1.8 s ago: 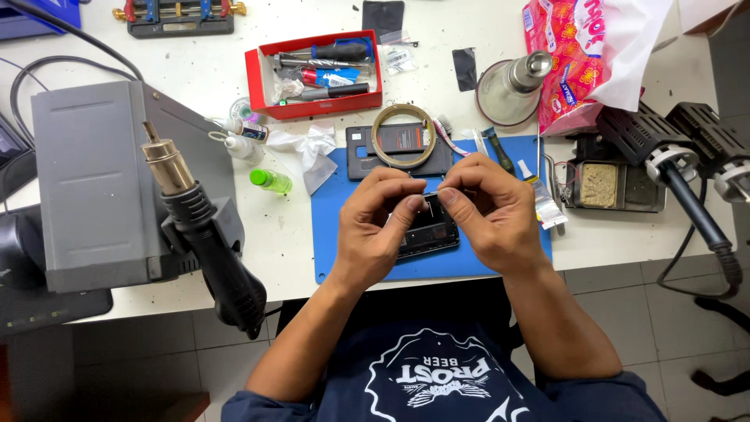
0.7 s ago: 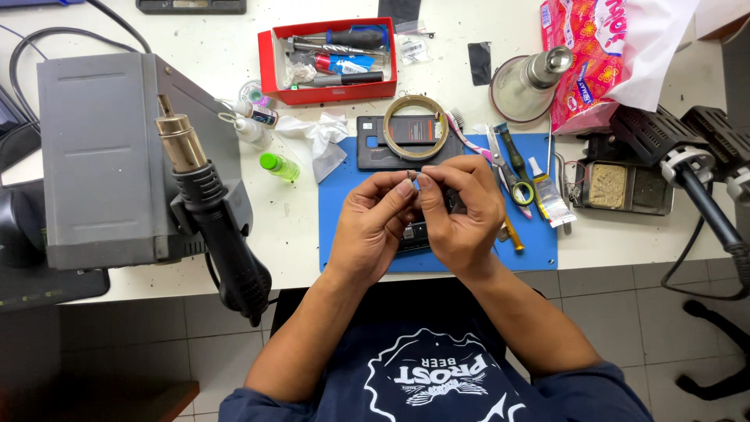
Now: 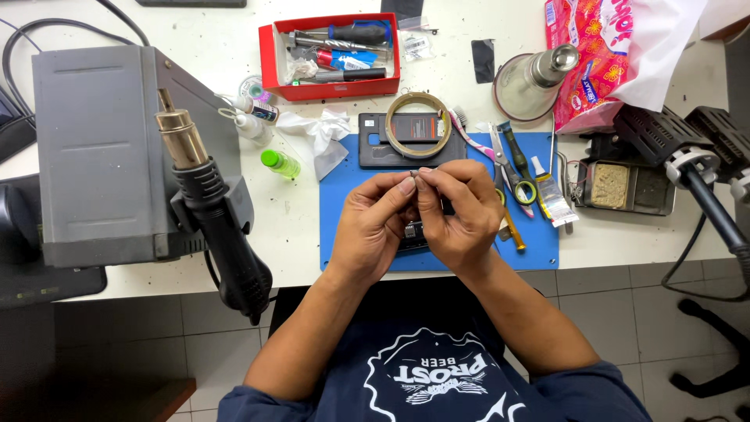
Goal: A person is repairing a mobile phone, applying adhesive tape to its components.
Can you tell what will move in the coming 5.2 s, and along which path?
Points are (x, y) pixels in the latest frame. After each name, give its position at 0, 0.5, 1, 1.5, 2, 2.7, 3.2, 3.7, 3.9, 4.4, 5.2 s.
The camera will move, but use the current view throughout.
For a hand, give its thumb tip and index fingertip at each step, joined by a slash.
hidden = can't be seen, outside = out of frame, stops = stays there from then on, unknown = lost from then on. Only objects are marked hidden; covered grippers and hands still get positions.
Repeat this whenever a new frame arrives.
small thin phone component with adhesive tape: (414, 173) (412, 176) (413, 177) (418, 174) (417, 176) (417, 181) (420, 181) (420, 184) (420, 182) (425, 183) (427, 184)

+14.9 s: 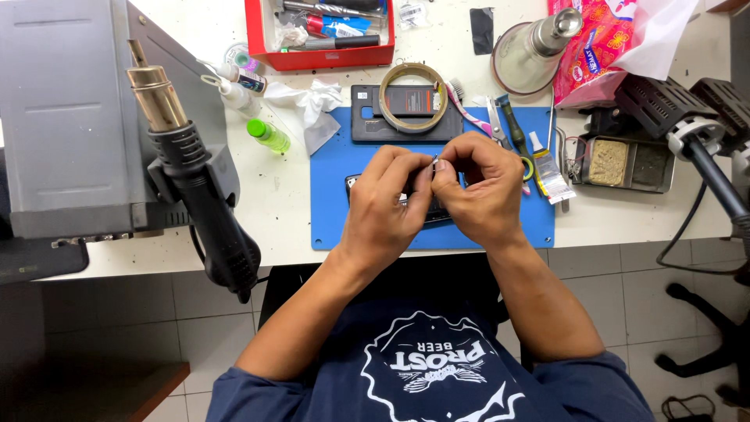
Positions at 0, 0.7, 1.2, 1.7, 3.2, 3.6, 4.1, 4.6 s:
small thin phone component with adhesive tape: (435, 163) (440, 171) (439, 173) (429, 163) (411, 159) (409, 161) (412, 164) (423, 167)
left hand: (426, 166)/(430, 161) (427, 171)/(443, 163) (426, 168)/(434, 165) (418, 164)/(425, 159) (403, 155)/(408, 150) (402, 153)/(406, 148) (407, 159)/(408, 157) (412, 165)/(419, 159)
right hand: (440, 157)/(442, 167) (443, 164)/(445, 171) (446, 166)/(448, 173) (432, 166)/(429, 174) (416, 160)/(413, 164) (413, 163)/(409, 161) (415, 164)/(412, 162) (425, 169)/(428, 168)

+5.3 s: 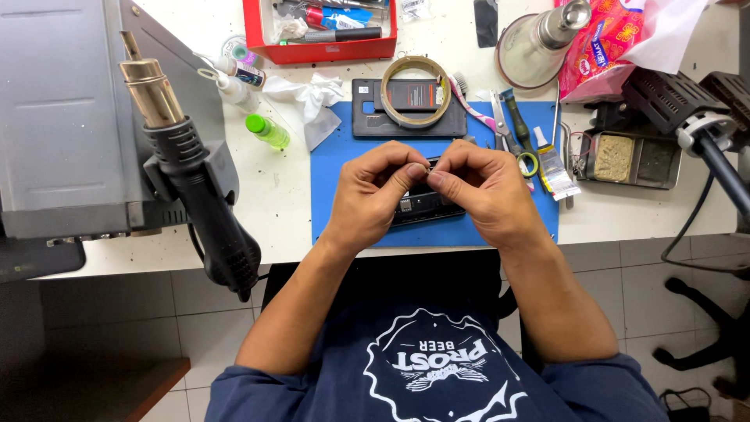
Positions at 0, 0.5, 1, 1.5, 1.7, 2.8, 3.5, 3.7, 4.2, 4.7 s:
small thin phone component with adhesive tape: (429, 170) (419, 156) (413, 166) (414, 170) (417, 168) stops
left hand: (423, 164)/(428, 166) (405, 149)/(411, 151) (403, 149)/(408, 155) (407, 154)/(412, 159) stops
right hand: (429, 175)/(434, 180) (444, 159)/(439, 150) (421, 163)/(418, 169) (428, 160)/(427, 166) (431, 152)/(430, 157) (427, 163)/(423, 165) (430, 160)/(427, 165) (429, 161)/(428, 165) (430, 160)/(424, 166) (429, 164)/(425, 172)

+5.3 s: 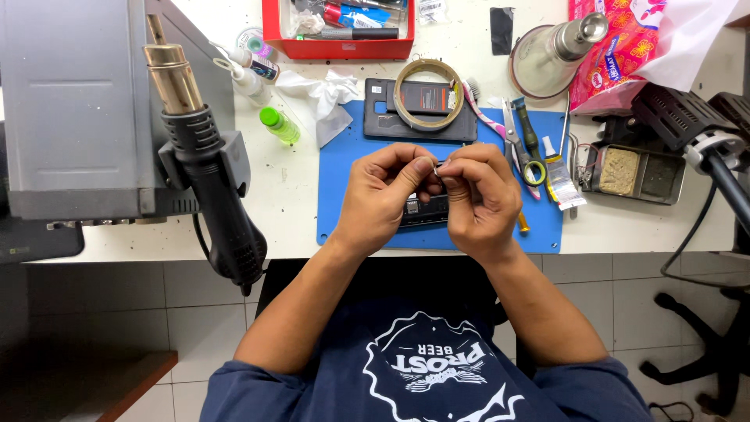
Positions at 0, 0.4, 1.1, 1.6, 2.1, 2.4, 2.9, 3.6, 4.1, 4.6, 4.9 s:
small thin phone component with adhesive tape: (436, 168) (431, 166) (427, 165) (427, 162) (427, 168) (428, 166) (431, 168) (433, 167) (401, 157) (375, 153) (378, 153)
left hand: (428, 159)/(436, 165) (425, 158)/(431, 163) (419, 150)/(426, 156) (413, 157)/(419, 156) (419, 166)/(422, 162) (422, 169)/(426, 168) (424, 172)/(428, 171) (419, 167)/(423, 167) (390, 150)/(396, 153) (364, 144)/(369, 146) (370, 151)/(376, 152)
right hand: (449, 165)/(443, 174) (444, 165)/(439, 169) (442, 178)/(442, 161) (445, 170)/(441, 154) (435, 168)/(432, 168) (432, 165)/(431, 164) (436, 161)/(434, 165) (451, 163)/(450, 169) (434, 151)/(433, 162) (402, 142)/(412, 150) (387, 146)/(375, 148)

